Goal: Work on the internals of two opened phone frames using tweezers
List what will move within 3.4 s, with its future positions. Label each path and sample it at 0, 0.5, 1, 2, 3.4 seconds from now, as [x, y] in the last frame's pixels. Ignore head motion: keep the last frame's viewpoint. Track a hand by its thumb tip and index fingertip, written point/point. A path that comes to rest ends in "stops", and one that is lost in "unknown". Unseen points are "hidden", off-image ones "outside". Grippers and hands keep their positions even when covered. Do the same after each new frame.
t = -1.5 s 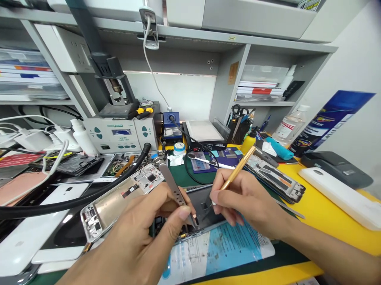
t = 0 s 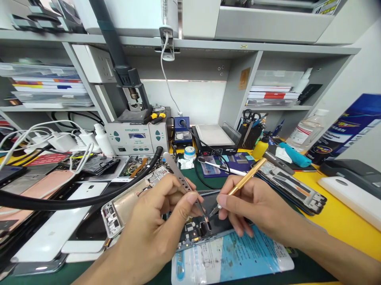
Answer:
silver metal tweezers: [186, 185] [185, 185] [182, 184] [199, 202] [195, 205]
gold-handled precision knife: [241, 184] [242, 184] [246, 182] [243, 202] [264, 220]
left hand: [197, 193]/[199, 202] [198, 193]/[199, 200] [193, 194]/[195, 202] [199, 219]/[195, 227] [196, 197]/[212, 190]
right hand: [210, 205]/[224, 204] [210, 211]/[221, 208] [215, 198]/[225, 204] [207, 229]/[223, 232] [222, 197]/[215, 188]

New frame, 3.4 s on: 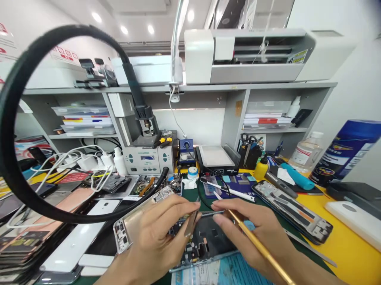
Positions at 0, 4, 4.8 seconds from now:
silver metal tweezers: [192, 222] [248, 230] [238, 211]
gold-handled precision knife: [253, 240] [246, 246] [264, 238]
opened dark blue phone frame: [208, 238] [200, 229] [204, 230]
left hand: [193, 214]/[205, 208] [170, 251]/[183, 216] [188, 264]/[205, 261]
right hand: [217, 216]/[211, 208] [213, 241]/[212, 245] [208, 223]/[212, 226]

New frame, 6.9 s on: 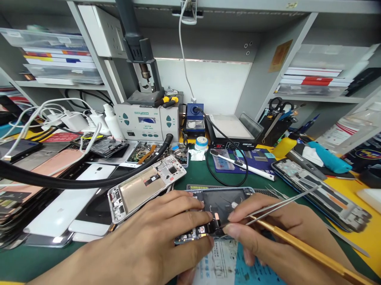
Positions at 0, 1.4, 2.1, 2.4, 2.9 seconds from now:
left hand: [207, 263]/[216, 240] [188, 251]/[213, 246] [193, 250]/[214, 244] [192, 252]/[213, 245] [202, 267]/[219, 242]
right hand: [213, 214]/[220, 216] [216, 211]/[226, 228] [224, 221]/[245, 259] [225, 220]/[249, 264] [222, 219]/[230, 240]

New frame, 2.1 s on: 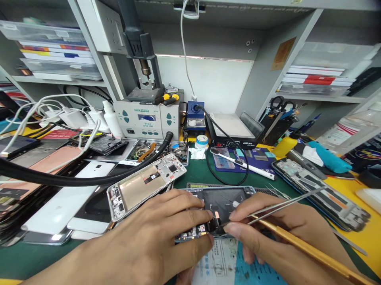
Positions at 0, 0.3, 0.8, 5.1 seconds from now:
silver metal tweezers: [275, 208] [275, 208] [276, 208] [272, 190]
gold-handled precision knife: [301, 244] [300, 244] [302, 246] [323, 228]
opened dark blue phone frame: [217, 210] [216, 210] [216, 211] [225, 219]
left hand: [193, 248]/[214, 243] [192, 251]/[213, 243] [203, 266]/[219, 241] unknown
right hand: [225, 220]/[246, 258] [226, 219]/[250, 263] [223, 218]/[231, 239] [233, 197]/[232, 198]

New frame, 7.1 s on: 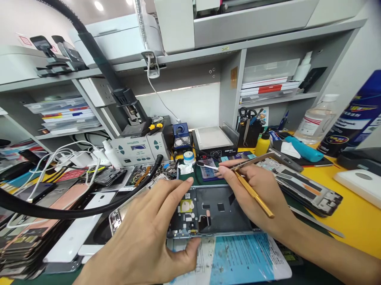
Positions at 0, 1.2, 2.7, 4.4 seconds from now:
silver metal tweezers: [243, 164] [246, 165] [237, 161] [163, 173]
gold-handled precision knife: [251, 191] [253, 196] [250, 183] [246, 206]
opened dark blue phone frame: [213, 211] [212, 214] [211, 227] [211, 227]
left hand: [186, 229]/[191, 182] [192, 231]/[196, 184] [173, 195]/[178, 185] [135, 158]/[138, 171]
right hand: [222, 165]/[219, 176] [221, 167]/[218, 178] [218, 168]/[217, 169] [215, 179]/[212, 177]

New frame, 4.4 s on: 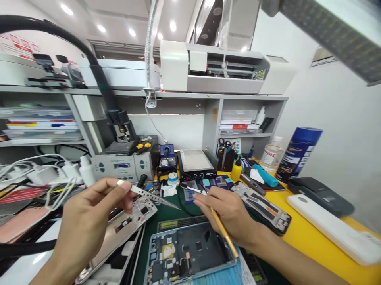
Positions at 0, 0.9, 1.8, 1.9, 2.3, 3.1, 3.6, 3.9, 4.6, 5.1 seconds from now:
silver metal tweezers: [149, 196] [116, 172] [120, 173] [120, 174] [122, 173] [135, 185] [139, 195] [139, 192] [129, 190] [134, 198]
gold-handled precision knife: [221, 226] [214, 253] [270, 199] [270, 200] [270, 198] [249, 188] [215, 188] [229, 163] [195, 189] [204, 208]
opened dark blue phone frame: [190, 251] [186, 253] [252, 198] [252, 199] [252, 198] [254, 206] [254, 206] [254, 206] [254, 206] hidden
left hand: [124, 180]/[123, 193] [99, 166]/[102, 171] [105, 169]/[105, 176] [105, 169]/[106, 176] [105, 171]/[105, 176] [125, 195]/[129, 195] [131, 201]/[136, 200] [128, 195]/[132, 196] [128, 186]/[131, 195] [132, 191]/[135, 201]
right hand: [197, 202]/[194, 199] outside/[186, 225] [256, 199]/[257, 191] [255, 199]/[257, 191] [254, 199]/[255, 191] [205, 172]/[205, 187] [188, 187]/[190, 193] [212, 175]/[216, 183] [176, 199]/[187, 211] [207, 204]/[214, 205]

